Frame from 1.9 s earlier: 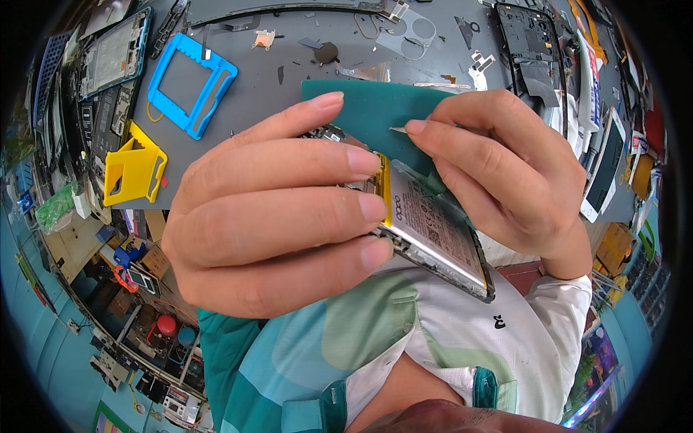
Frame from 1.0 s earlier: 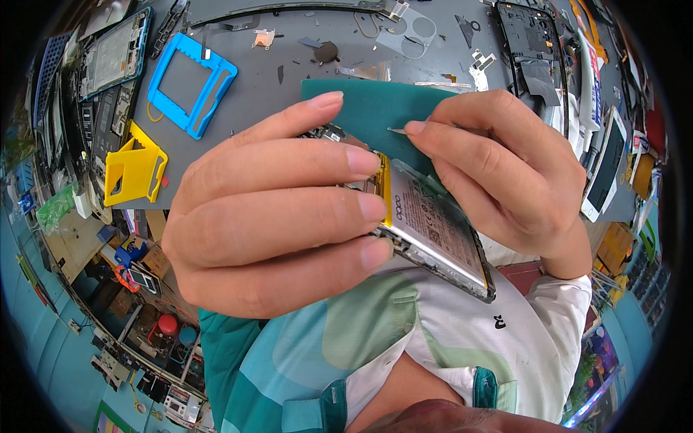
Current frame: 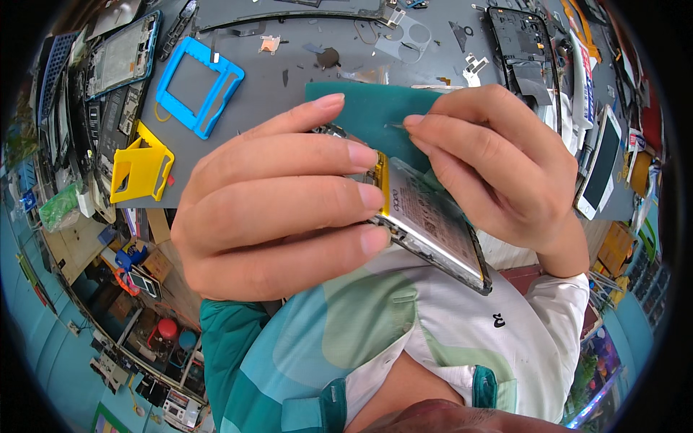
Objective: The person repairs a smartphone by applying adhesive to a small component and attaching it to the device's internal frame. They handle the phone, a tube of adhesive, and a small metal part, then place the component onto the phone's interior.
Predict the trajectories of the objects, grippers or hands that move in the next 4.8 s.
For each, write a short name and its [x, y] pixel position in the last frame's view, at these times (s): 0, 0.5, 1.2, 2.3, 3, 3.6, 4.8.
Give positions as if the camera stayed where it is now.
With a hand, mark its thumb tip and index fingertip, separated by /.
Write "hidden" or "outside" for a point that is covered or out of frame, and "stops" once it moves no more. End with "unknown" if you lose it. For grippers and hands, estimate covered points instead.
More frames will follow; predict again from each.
opened smartphone with exposed battery: [409, 210] [411, 211] [411, 210] [411, 190] [412, 210] [423, 215] [424, 257]
white and blue adhesive tube: [583, 84] [583, 84] [583, 84] [583, 84] [583, 84] [583, 84] [514, 405]
white adhesive tube cap: hidden hidden hidden [598, 166] hidden hidden [395, 195]
small metal scalpel blade: [397, 126] [395, 129] [395, 128] [434, 139] [434, 145] [434, 145] hidden
left hand: [364, 256]/[363, 232] [360, 244]/[354, 224] [368, 230]/[354, 210] [357, 174]/[352, 175] [352, 179]/[349, 184] [354, 177]/[359, 186] [388, 181]/[369, 162]
right hand: [441, 141]/[421, 120] [438, 141]/[415, 122] [438, 141]/[415, 122] [444, 143]/[451, 129] [497, 102]/[498, 74] [580, 90]/[602, 65] [487, 295]/[519, 153]

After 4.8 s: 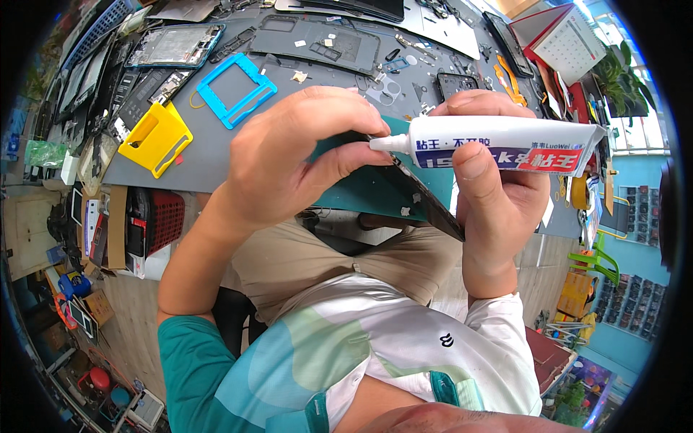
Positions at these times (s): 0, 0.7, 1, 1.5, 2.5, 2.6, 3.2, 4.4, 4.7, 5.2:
white and blue adhesive tube: [500, 146] [510, 163] [505, 164] [502, 164] [519, 143] [522, 145] [507, 165] [503, 169] [510, 168] [519, 165]
left hand: [376, 158]/[373, 124] [372, 142]/[376, 118] [372, 145]/[377, 118] unknown
right hand: [457, 162]/[450, 108] [468, 168]/[473, 129] [452, 170]/[463, 134] [448, 171]/[463, 132] [545, 144]/[489, 96] [541, 149]/[488, 100] [470, 172]/[471, 122] [455, 179]/[469, 124] [469, 175]/[476, 120] [512, 175]/[488, 113]

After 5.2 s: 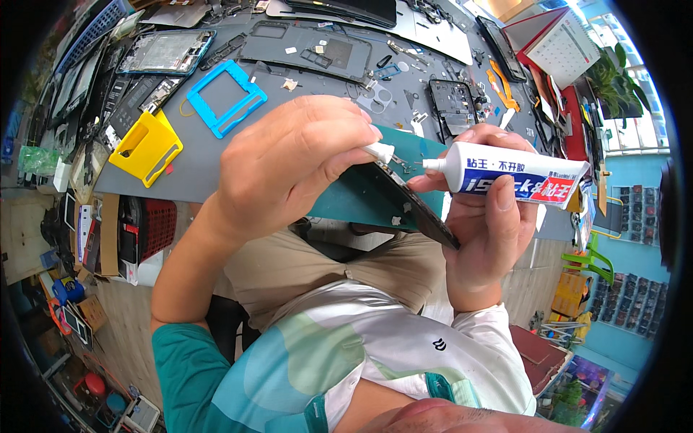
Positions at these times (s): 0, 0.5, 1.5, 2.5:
opened smartphone with exposed battery: [405, 199] [405, 199] [383, 157] [391, 198]
white and blue adhesive tube: [512, 175] [511, 177] [441, 210] [508, 154]
white adhesive tube cap: [380, 153] [373, 152] [357, 151] hidden
right hand: [504, 186]/[481, 122] [493, 189]/[475, 125] [388, 219]/[408, 157] [520, 138]/[518, 117]

